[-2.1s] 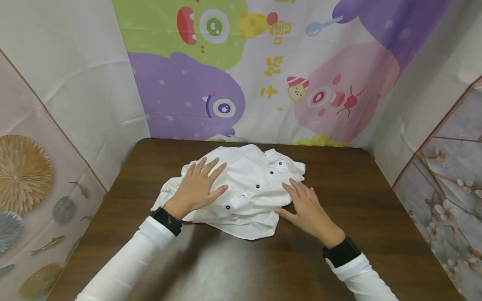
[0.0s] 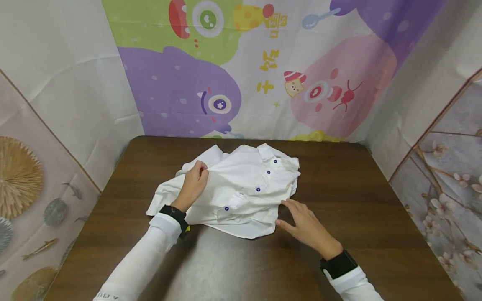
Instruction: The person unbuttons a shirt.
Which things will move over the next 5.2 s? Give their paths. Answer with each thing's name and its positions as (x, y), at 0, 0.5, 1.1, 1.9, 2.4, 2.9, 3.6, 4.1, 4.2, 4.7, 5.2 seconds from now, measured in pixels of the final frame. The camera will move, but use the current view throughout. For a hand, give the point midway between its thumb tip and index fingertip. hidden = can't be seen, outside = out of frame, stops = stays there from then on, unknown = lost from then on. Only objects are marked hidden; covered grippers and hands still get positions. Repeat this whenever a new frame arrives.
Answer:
white shirt with blue buttons: (235, 189) (236, 196) (235, 198) stops
left hand: (205, 170) (206, 184) (216, 211) (220, 219) (222, 219) (222, 218) (219, 220) (217, 195) (219, 186) (228, 160) (227, 168)
right hand: (275, 209) (275, 209) (275, 209) (277, 192) (280, 172) (287, 165) (280, 164) (276, 160) (275, 160) (270, 173) (268, 191)

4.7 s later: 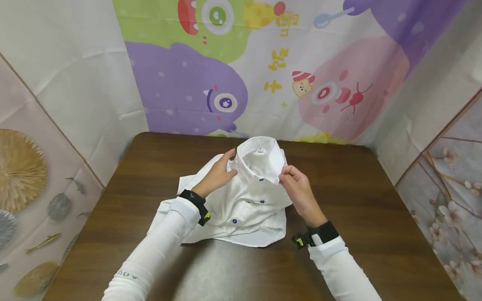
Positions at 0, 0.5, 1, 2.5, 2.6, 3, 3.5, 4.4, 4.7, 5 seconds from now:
white shirt with blue buttons: (241, 198) (242, 201) (242, 203) (237, 199) (237, 199) (241, 197) (250, 201) (253, 200) (254, 198) (254, 196)
left hand: (234, 160) (232, 168) (226, 174) (210, 147) (210, 146) (210, 145) (220, 149) (219, 178) (206, 184) (190, 153)
right hand: (276, 175) (274, 193) (285, 181) (291, 184) (296, 181) (322, 175) (321, 180) (300, 152) (308, 149) (309, 149)

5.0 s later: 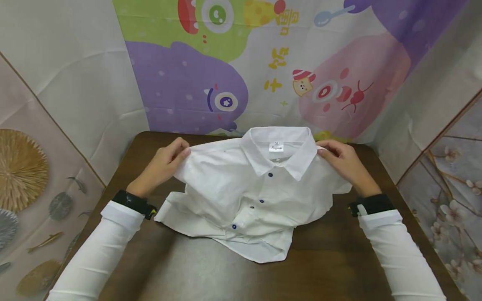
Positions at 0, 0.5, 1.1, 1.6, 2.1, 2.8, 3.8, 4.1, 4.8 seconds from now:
white shirt with blue buttons: (255, 195) (248, 190) (244, 195) (242, 195) (243, 195) (244, 195) stops
left hand: (190, 152) (181, 129) (205, 126) (191, 154) (180, 169) (201, 178) (176, 166) (176, 174) (175, 192)
right hand: (309, 148) (304, 142) (278, 140) (307, 150) (308, 192) (296, 195) (313, 184) (314, 188) (317, 208)

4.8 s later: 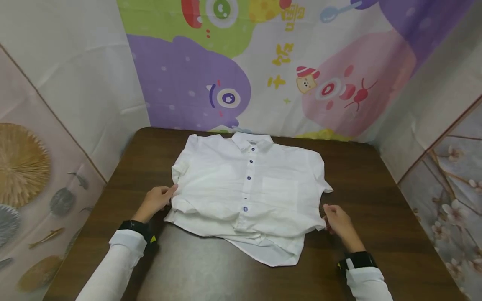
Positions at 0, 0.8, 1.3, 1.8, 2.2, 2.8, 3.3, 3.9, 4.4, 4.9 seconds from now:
white shirt with blue buttons: (248, 196) (248, 196) (249, 198) (250, 204) (248, 207) (248, 207) (247, 214) (247, 214) (252, 209) (253, 205)
left hand: (177, 189) (184, 189) (185, 177) (182, 189) (178, 203) (180, 218) (173, 229) (216, 202) (230, 204) (230, 197)
right hand: (319, 206) (309, 213) (319, 199) (321, 206) (312, 228) (309, 245) (312, 267) (294, 207) (281, 205) (284, 198)

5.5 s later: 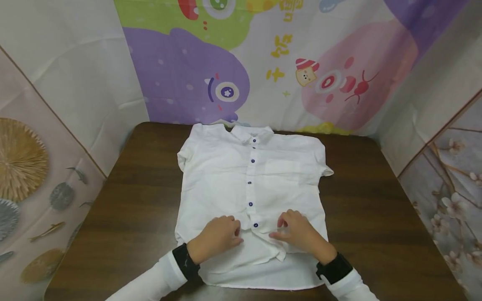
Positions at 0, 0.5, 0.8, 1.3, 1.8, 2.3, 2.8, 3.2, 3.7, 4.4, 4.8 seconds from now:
left hand: (237, 233) (235, 251) (225, 243) (204, 264) (223, 246) (238, 223) (251, 201) stops
right hand: (272, 227) (273, 233) (271, 226) (258, 247) (246, 238) (252, 226) (254, 204) (255, 198) stops

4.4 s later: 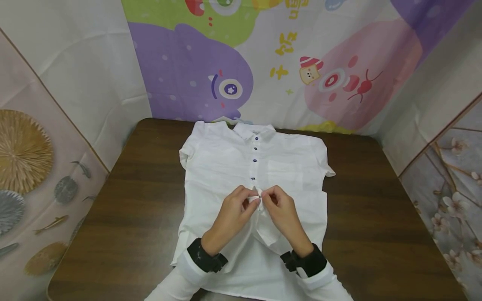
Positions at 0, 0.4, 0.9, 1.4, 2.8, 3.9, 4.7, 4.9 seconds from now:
left hand: (256, 196) (256, 197) (256, 197) (254, 196) (233, 209) (227, 227) (231, 228) (232, 228)
right hand: (259, 192) (261, 194) (261, 194) (260, 194) (268, 220) (270, 232) (251, 209) (248, 213)

